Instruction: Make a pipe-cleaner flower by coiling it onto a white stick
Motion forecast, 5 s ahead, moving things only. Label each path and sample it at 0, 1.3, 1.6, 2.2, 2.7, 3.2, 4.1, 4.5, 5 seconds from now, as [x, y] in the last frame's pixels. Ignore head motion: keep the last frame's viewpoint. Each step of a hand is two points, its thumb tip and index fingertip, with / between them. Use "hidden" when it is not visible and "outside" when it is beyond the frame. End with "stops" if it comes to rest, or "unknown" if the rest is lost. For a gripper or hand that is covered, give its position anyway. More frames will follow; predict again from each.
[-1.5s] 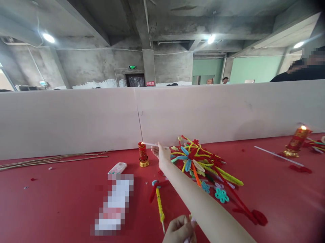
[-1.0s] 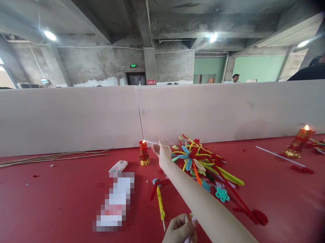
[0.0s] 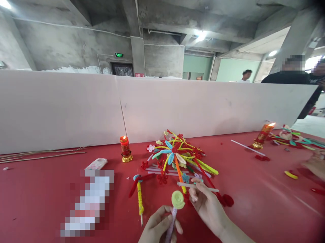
translucent white glue stick: [198, 187] [197, 200] [197, 198] [198, 201] stops
right hand: [197, 182]/[195, 181] [183, 211]/[183, 191] [182, 208]/[184, 191] [182, 206]/[182, 193] stops

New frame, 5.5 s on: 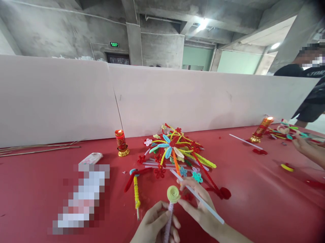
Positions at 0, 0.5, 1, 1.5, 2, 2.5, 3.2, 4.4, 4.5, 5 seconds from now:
translucent white glue stick: [197, 196] [198, 200] [202, 201] [198, 199] [201, 196] [202, 196] [202, 196] [193, 193] [195, 194] [191, 204]
left hand: [173, 208]/[173, 213] [172, 207]/[171, 212] [175, 214]/[168, 213] [180, 224]/[169, 222] [179, 217]/[172, 223] [172, 207]/[171, 220] [168, 203]/[167, 213] [171, 205]/[170, 213] [172, 207]/[170, 215] [174, 211]/[175, 218]
right hand: [181, 200]/[181, 187] [186, 200]/[182, 190] [189, 191]/[186, 187] [189, 191]/[182, 189] [191, 189]/[185, 186] [191, 189]/[186, 186] [193, 188]/[186, 187] [188, 189]/[183, 186] [188, 189]/[181, 185] [178, 206]/[180, 208]

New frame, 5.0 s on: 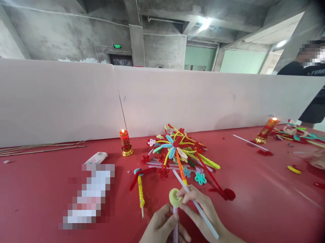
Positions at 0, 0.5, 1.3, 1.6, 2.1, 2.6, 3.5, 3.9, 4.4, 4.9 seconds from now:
translucent white glue stick: [196, 204] [196, 205] [190, 212] [189, 214] [189, 216] [187, 219] [194, 211] stops
yellow-green spiral pipe-cleaner flower on wrapped stick: [176, 211] [176, 212] [177, 215] [176, 216] [177, 223] [176, 224] [176, 222] [176, 222] [177, 222] [181, 225]
left hand: [178, 211]/[179, 217] [180, 211]/[178, 221] [174, 211]/[176, 222] [160, 217]/[176, 205] [167, 215]/[176, 212] [168, 209]/[169, 213] [170, 204]/[167, 219] [172, 206]/[168, 220] [172, 207]/[169, 220] [173, 212]/[174, 225]
right hand: [182, 206]/[184, 208] [182, 205]/[185, 208] [185, 210]/[183, 222] [185, 216]/[183, 225] [185, 220]/[181, 229] [186, 219]/[182, 233] [183, 211]/[182, 216] [183, 211]/[184, 215] [183, 213]/[184, 215] [182, 210]/[187, 216]

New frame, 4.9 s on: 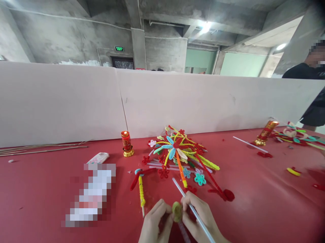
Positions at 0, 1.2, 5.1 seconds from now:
yellow-green spiral pipe-cleaner flower on wrapped stick: [180, 223] [178, 219] [176, 205]
left hand: [173, 210]/[174, 223] [173, 204]/[169, 218] unknown

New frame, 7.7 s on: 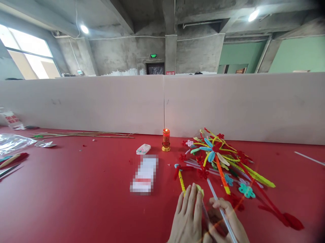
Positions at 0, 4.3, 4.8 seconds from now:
bunch of blue, red and yellow pipe-cleaner pieces: [11, 161] [57, 173] [88, 176]
left hand: [204, 227]/[201, 193] [69, 166]/[61, 170] unknown

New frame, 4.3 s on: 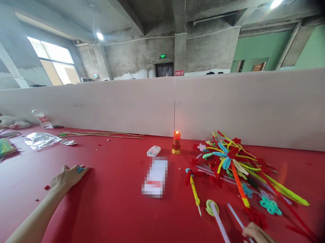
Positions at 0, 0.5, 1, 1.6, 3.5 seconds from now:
bunch of blue, red and yellow pipe-cleaner pieces: [79, 169] [106, 175] [156, 185] outside outside

